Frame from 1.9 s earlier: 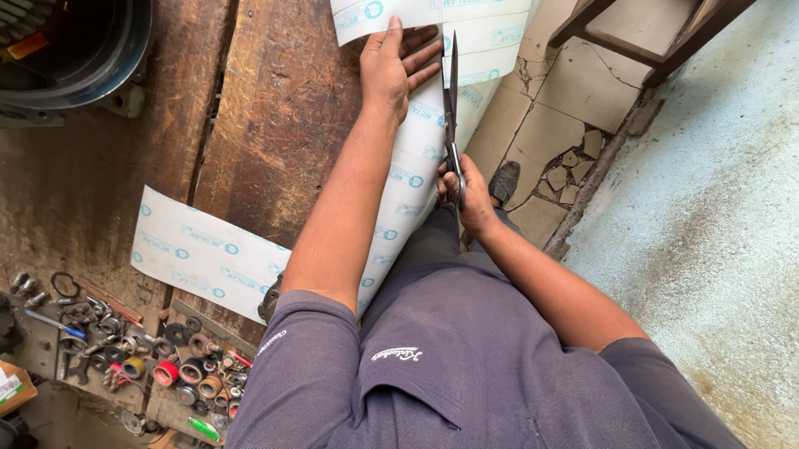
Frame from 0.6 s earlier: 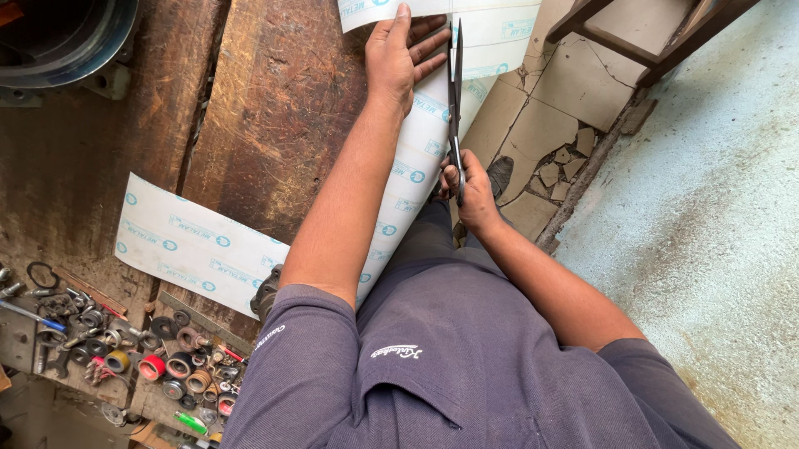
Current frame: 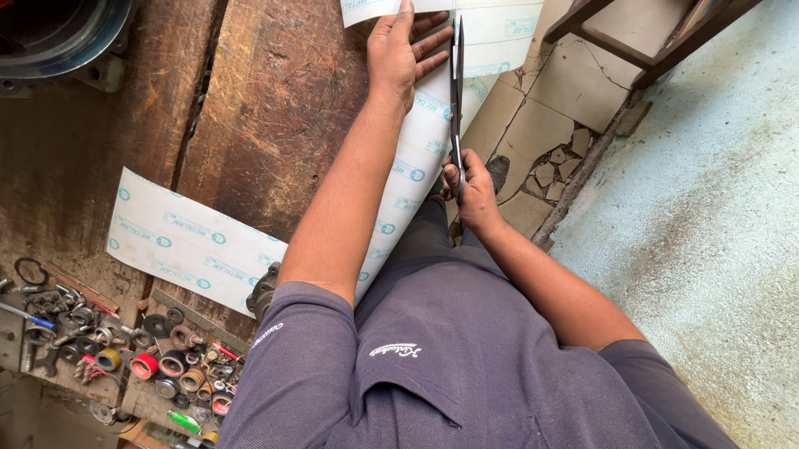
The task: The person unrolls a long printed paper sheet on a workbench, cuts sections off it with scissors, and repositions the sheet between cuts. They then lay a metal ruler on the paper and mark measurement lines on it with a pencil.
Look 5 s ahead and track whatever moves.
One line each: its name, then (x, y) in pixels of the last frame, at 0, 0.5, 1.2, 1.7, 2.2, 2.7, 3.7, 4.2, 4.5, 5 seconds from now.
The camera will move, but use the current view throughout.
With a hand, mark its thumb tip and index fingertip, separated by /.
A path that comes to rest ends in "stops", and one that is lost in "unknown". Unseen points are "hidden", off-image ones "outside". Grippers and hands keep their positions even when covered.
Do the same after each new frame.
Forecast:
black-handled scissors: (457, 122) (456, 121) (457, 121) (457, 121) (468, 139) (563, 121) outside outside outside outside
notched printed paper piece with pencil lines: (474, 17) (472, 12) (471, 12) (468, 11) (462, 3) outside outside outside outside outside
left hand: (404, 7)/(423, 13) (405, 6)/(420, 15) (407, 7)/(423, 15) (409, 6)/(425, 13) (409, 4)/(425, 12) (397, 3)/(406, 3) (440, 250)/(427, 253) (473, 229)/(468, 253) (472, 91)/(469, 93) (379, 136)/(378, 131)
right hand: (447, 165)/(447, 168) (444, 167)/(446, 170) (443, 169)/(448, 170) (444, 169)/(450, 170) (464, 190)/(467, 189) (550, 158)/(544, 165) (595, 20)/(595, 20) (593, 9)/(593, 7) (603, 30)/(605, 24) (626, 11)/(629, 4)

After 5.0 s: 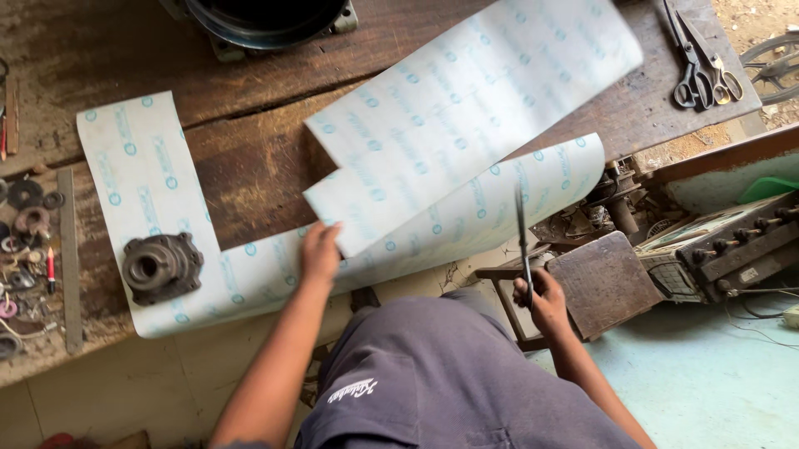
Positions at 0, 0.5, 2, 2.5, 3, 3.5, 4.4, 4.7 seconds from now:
black-handled scissors: (523, 239) (503, 162) (626, 85) stops
notched printed paper piece with pencil lines: (474, 112) (434, 106) (484, 139) (537, 162) (424, 186) (398, 73) (456, 209) (627, 278)
left hand: (338, 227)/(339, 224) (255, 196)/(241, 196) outside (197, 422)/(181, 412) (255, 312)/(243, 299) (263, 122)/(253, 93) (373, 90)/(397, 44) (427, 207)/(423, 177)
right hand: (516, 281)/(520, 280) (504, 192)/(509, 190) (474, 162)/(486, 103) (504, 142)/(498, 107) (558, 94)/(557, 75) (459, 153)/(443, 156) (522, 175)/(557, 93) (503, 265)/(483, 204)

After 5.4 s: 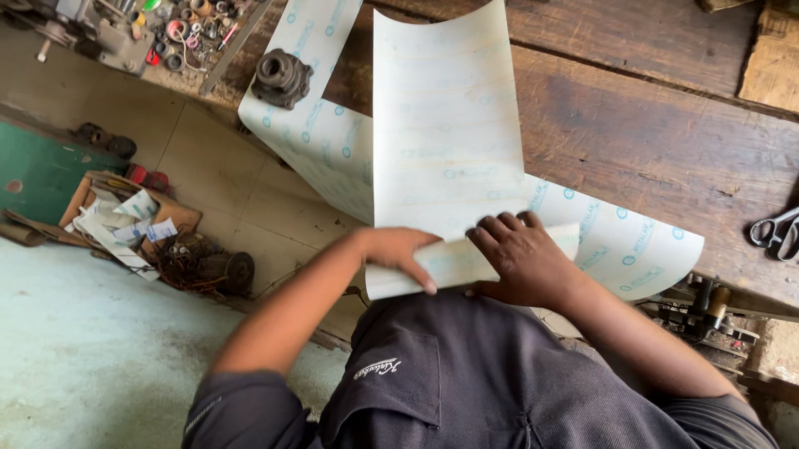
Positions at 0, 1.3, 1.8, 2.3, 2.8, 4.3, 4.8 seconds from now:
notched printed paper piece with pencil lines: (447, 162) (429, 129) (446, 130) (444, 119) (415, 139) (324, 112) (283, 37)
left hand: (430, 289)/(444, 256) (394, 245)/(399, 219) (380, 226)/(396, 205) (362, 176)/(389, 156) (314, 140)/(360, 126) (203, 273)/(244, 243) (205, 158)/(212, 164)
right hand: (468, 292)/(466, 231) (421, 247)/(402, 212) (424, 223)/(412, 198) (507, 167)/(496, 139) (490, 160)/(499, 138) outside outside

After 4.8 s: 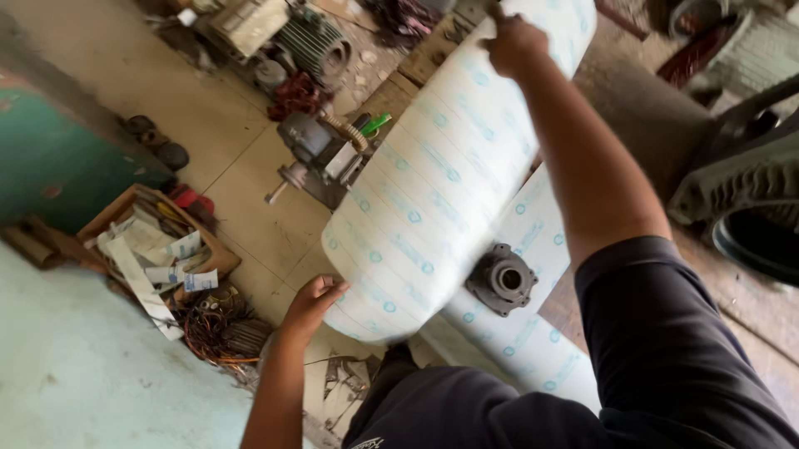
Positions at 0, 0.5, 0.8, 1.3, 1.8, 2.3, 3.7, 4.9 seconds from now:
notched printed paper piece with pencil lines: (449, 168) (452, 179) (453, 156) (430, 148) (439, 151) stops
large L-shaped printed paper sheet: (524, 343) (524, 343) (524, 343) (524, 343) (544, 390) (557, 413) (570, 376) (537, 377)
round dark metal flange: (502, 278) (502, 278) (502, 278) (502, 278) (502, 278) (497, 276) (543, 213) (575, 210)
left hand: (343, 287)/(342, 288) (344, 284)/(344, 278) (348, 254)/(342, 238) (335, 224)/(295, 213) (451, 288)/(432, 244) (464, 298)/(454, 236) (523, 230)/(496, 186) (502, 293)/(489, 292)
right hand: (475, 42)/outside (536, 216)/(556, 185) (570, 268)/(589, 245) (613, 370)/(627, 349) outside/(700, 448) outside (757, 390)/outside outside

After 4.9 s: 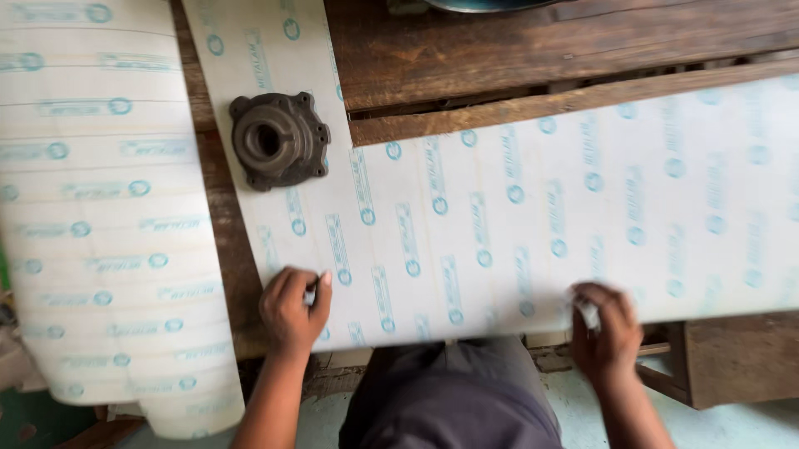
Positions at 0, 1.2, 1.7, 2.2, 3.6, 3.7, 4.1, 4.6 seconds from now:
right hand: (582, 305)/(583, 293) (526, 373)/(541, 363) (584, 376)/(592, 362) (664, 244)/(666, 215) (455, 318)/(449, 298) (442, 282)/(423, 243) outside outside

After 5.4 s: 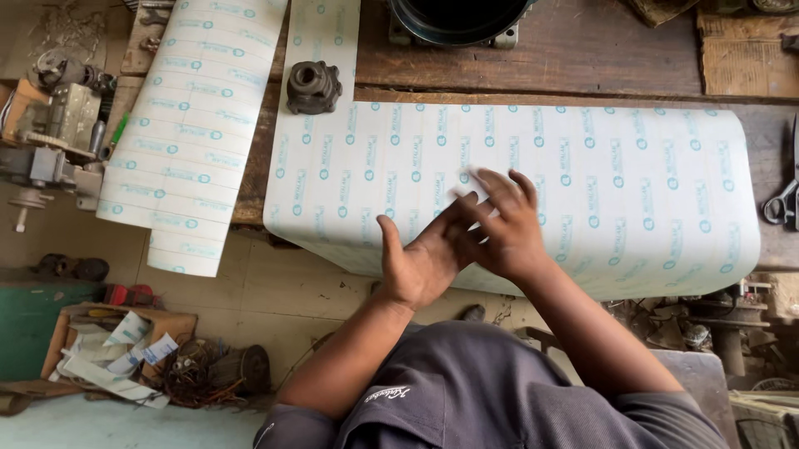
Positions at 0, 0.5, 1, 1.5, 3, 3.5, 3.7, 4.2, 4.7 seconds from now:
notched printed paper piece with pencil lines: (194, 125) (194, 125) (194, 125) (194, 125) (194, 125) (194, 125) (194, 125) (179, 130) (160, 115)
left hand: (379, 216)/(469, 202) (360, 231)/(449, 189) (300, 160)/(385, 141) (315, 144)/(306, 124) (443, 216)/(420, 216) (337, 243)/(315, 238) (231, 269)/(194, 286) (106, 216)/(138, 197) (56, 204)/(101, 177)
right hand: (459, 233)/(462, 191) (478, 222)/(511, 166) (395, 217)/(410, 156) (458, 200)/(479, 172) (600, 214)/(619, 200) (458, 205)/(457, 186) (413, 224)/(408, 208) (280, 229)/(270, 216) (262, 154)/(267, 166)

